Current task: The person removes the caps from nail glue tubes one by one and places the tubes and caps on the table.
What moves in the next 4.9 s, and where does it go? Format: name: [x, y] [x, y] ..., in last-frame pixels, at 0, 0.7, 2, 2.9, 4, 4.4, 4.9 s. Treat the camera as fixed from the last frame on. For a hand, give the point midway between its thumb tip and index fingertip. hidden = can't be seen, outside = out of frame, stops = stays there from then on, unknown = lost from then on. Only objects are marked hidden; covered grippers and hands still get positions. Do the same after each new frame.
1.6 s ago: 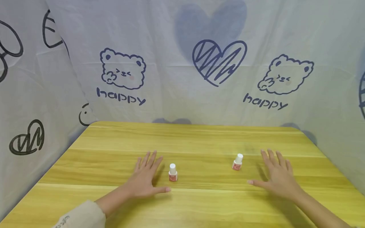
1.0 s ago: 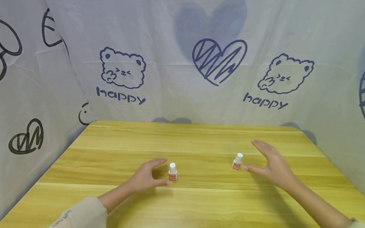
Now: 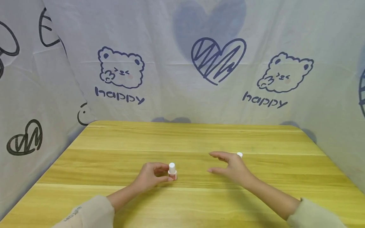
right hand: [206, 159] [187, 163] [170, 163] stops

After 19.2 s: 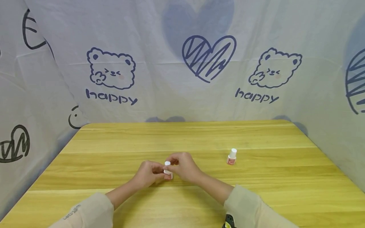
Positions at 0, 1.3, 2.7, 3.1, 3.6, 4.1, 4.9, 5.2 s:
white nail glue cap with brush: [168, 165] [170, 160] [176, 162] [178, 163] [179, 166] [181, 169] [183, 170] [184, 172]
right hand: [164, 164] [167, 159] [175, 160] [177, 161] [177, 164] [176, 168] [180, 169] [182, 171]

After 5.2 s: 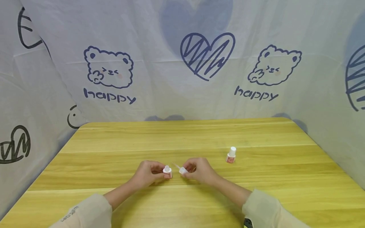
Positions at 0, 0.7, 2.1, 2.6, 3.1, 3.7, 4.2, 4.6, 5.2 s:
left hand: [168, 170] [168, 171] [166, 169] [164, 162] [166, 152] [181, 142] [200, 141] [214, 142] [225, 150]
right hand: [181, 170] [182, 171] [185, 170] [196, 162] [205, 152] [220, 145] [227, 141] stops

